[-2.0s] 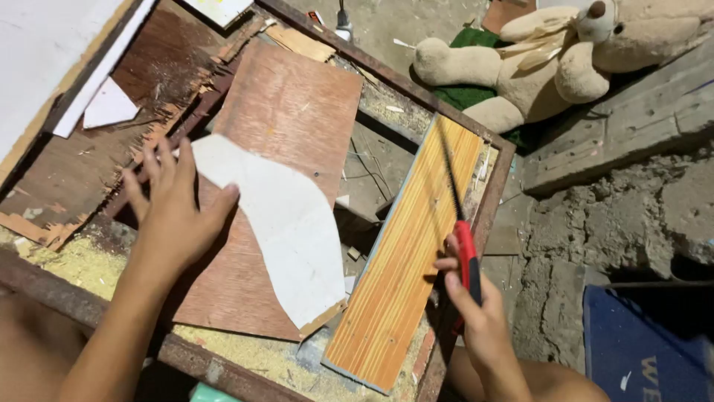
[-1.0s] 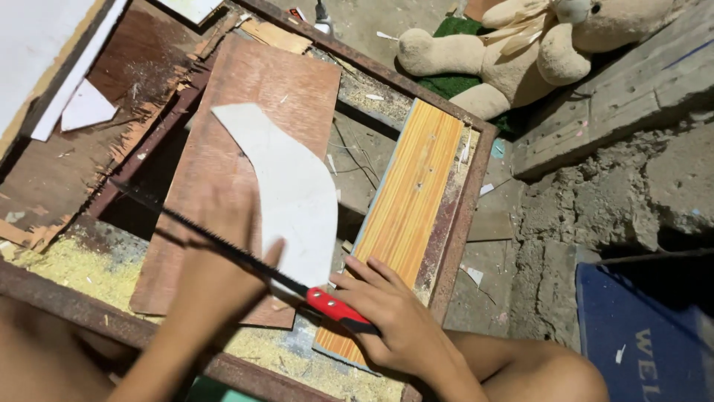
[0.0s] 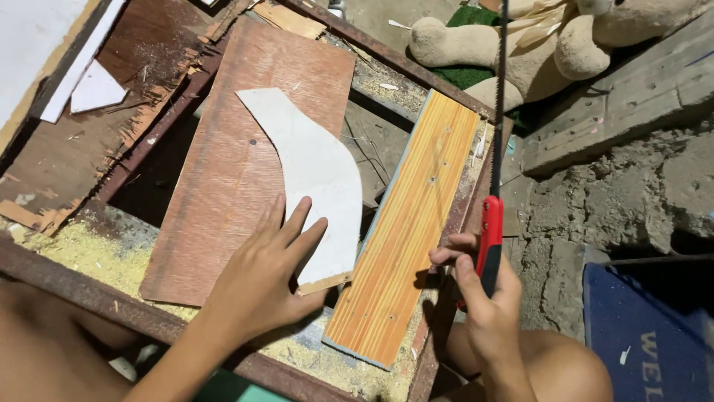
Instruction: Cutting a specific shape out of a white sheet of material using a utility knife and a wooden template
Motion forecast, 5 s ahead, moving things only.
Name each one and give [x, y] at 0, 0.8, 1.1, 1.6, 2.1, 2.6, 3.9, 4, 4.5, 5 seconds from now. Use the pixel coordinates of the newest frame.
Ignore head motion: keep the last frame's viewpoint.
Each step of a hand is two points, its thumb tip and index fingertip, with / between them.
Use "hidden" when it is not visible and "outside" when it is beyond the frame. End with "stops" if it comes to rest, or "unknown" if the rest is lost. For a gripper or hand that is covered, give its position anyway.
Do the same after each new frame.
hand saw with red and black handle: [493, 201] [476, 213] [475, 216] [466, 217] [447, 219] [440, 223] [367, 257] [364, 257] stops
curved white sheet cutout: [318, 179] [348, 219] [348, 219] [348, 219] [348, 219] [348, 219] [377, 217] stops
reddish-brown plywood board: [250, 165] [261, 174] [263, 175] [257, 175] stops
left hand: [326, 291]/[326, 223] [256, 131]/[217, 89] [241, 130]/[218, 89] [217, 110]/[213, 133] [218, 110]/[192, 121] [209, 113]/[210, 145] [335, 170]/[328, 137] stops
right hand: [461, 259]/[454, 241] [455, 263]/[443, 261] [452, 265]/[443, 261] [448, 266]/[439, 265] [439, 272]/[433, 256] [435, 276]/[433, 269] [367, 313]/[383, 270] [365, 315]/[379, 271] [360, 314]/[374, 271] [361, 311]/[374, 268]

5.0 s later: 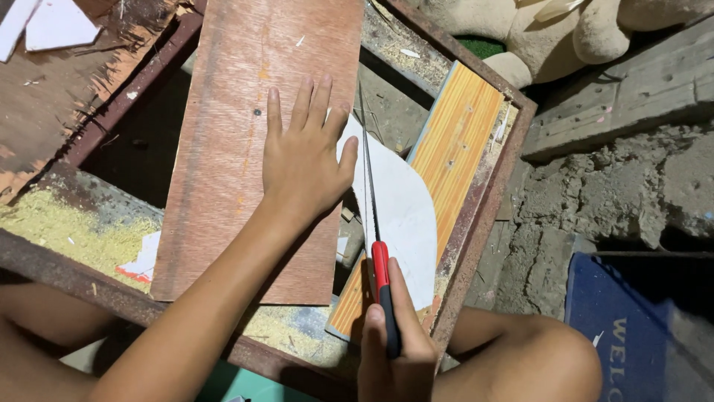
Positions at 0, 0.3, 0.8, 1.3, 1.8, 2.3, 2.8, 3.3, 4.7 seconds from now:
hand saw with red and black handle: [379, 246] [380, 240] [388, 232] [394, 223] [383, 234] [390, 256] [384, 255] [385, 256] [385, 241]
left hand: [355, 140]/[344, 108] [356, 140]/[346, 105] [354, 141]/[345, 106] [352, 140]/[345, 107] [351, 140]/[344, 104] [350, 131]/[337, 81] stops
right hand: [381, 307]/[393, 258] [380, 302]/[396, 251] [398, 294]/[404, 244] [407, 280]/[409, 228] [384, 298]/[396, 245] [391, 320]/[408, 274] [383, 315]/[399, 272] [384, 315]/[402, 271] [388, 300]/[400, 250]

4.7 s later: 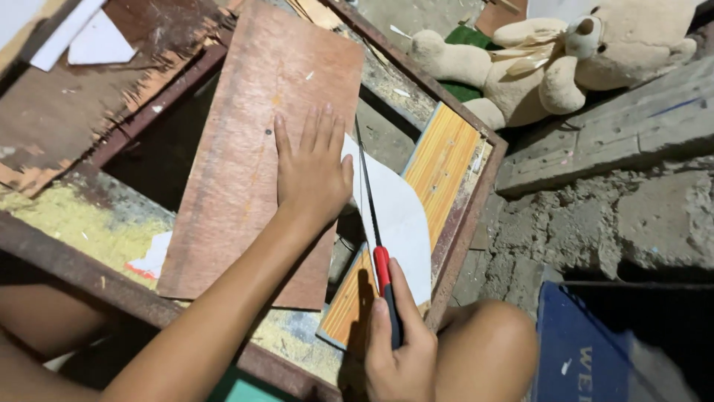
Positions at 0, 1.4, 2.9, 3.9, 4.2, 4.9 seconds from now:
hand saw with red and black handle: [380, 250] [478, 277] [392, 269] [388, 255] [389, 250] [385, 244]
left hand: [352, 157]/[341, 114] [354, 168]/[338, 119] [382, 260]/[339, 139] stops
right hand: [382, 302]/[393, 259] [478, 346]/[500, 298] [396, 324]/[408, 281] [393, 309]/[404, 268] [392, 303]/[406, 263] [388, 296]/[399, 254]

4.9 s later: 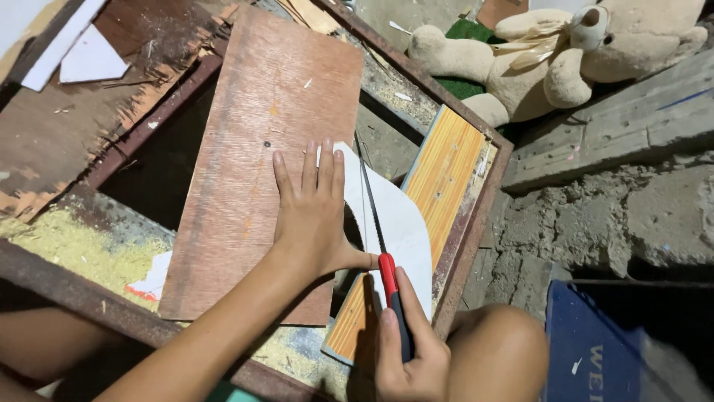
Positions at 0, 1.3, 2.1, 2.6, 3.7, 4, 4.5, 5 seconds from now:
hand saw with red and black handle: [386, 258] [386, 254] [388, 256] [392, 249] [380, 208] [371, 192] [399, 239] [390, 256]
left hand: [386, 270]/[337, 149] [387, 270]/[339, 151] [356, 163]/[340, 136] stops
right hand: [389, 312]/[401, 268] [391, 307]/[398, 264] [390, 310]/[399, 262] [400, 302]/[407, 261] [385, 252]/[388, 214] [371, 226]/[377, 196] [406, 292]/[416, 252] [393, 309]/[401, 266]

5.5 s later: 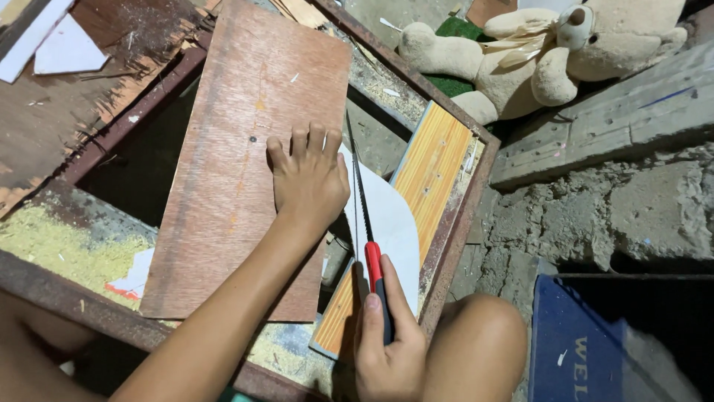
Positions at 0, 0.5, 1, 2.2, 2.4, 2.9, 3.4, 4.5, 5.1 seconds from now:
hand saw with red and black handle: [371, 246] [370, 257] [362, 236] [381, 295] [377, 298] [376, 300] [378, 306] hidden [374, 271]
left hand: [338, 159]/[334, 137] [339, 157]/[330, 137] [339, 157]/[333, 140] [337, 168]/[330, 136] [340, 166]/[334, 121] stops
right hand: [375, 299]/[385, 258] [373, 312]/[385, 272] [362, 281]/[368, 242] [385, 357]/[398, 310] [381, 357]/[394, 310] [381, 357]/[392, 315] [382, 367]/[391, 320] unknown

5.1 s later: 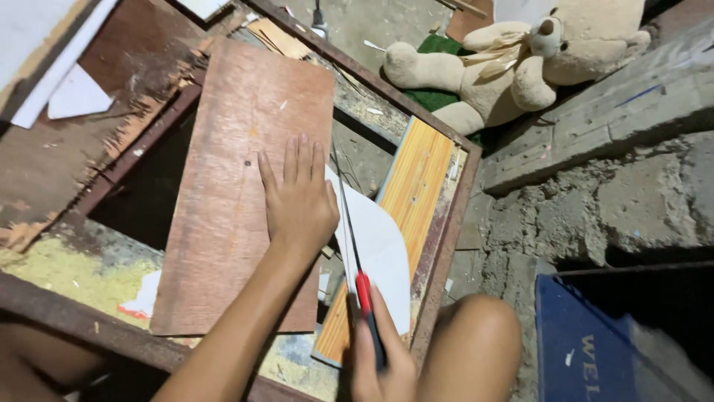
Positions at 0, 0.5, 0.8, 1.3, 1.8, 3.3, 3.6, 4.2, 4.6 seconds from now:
hand saw with red and black handle: [361, 276] [353, 253] [353, 289] [356, 304] [340, 213] [402, 329] [394, 325] hidden hidden
left hand: [330, 184]/[318, 143] [329, 183]/[317, 143] [329, 183]/[317, 142] [327, 183]/[316, 143] [328, 186]/[315, 143] [331, 183]/[330, 150] [327, 184]/[328, 164] [320, 181]/[318, 166] [323, 181]/[320, 166]
right hand: [361, 326]/[369, 285] [355, 305]/[361, 265] [352, 334]/[358, 291] [361, 355]/[366, 309] [340, 251]/[344, 217] [454, 347]/[485, 307] [426, 363]/[446, 316] unknown

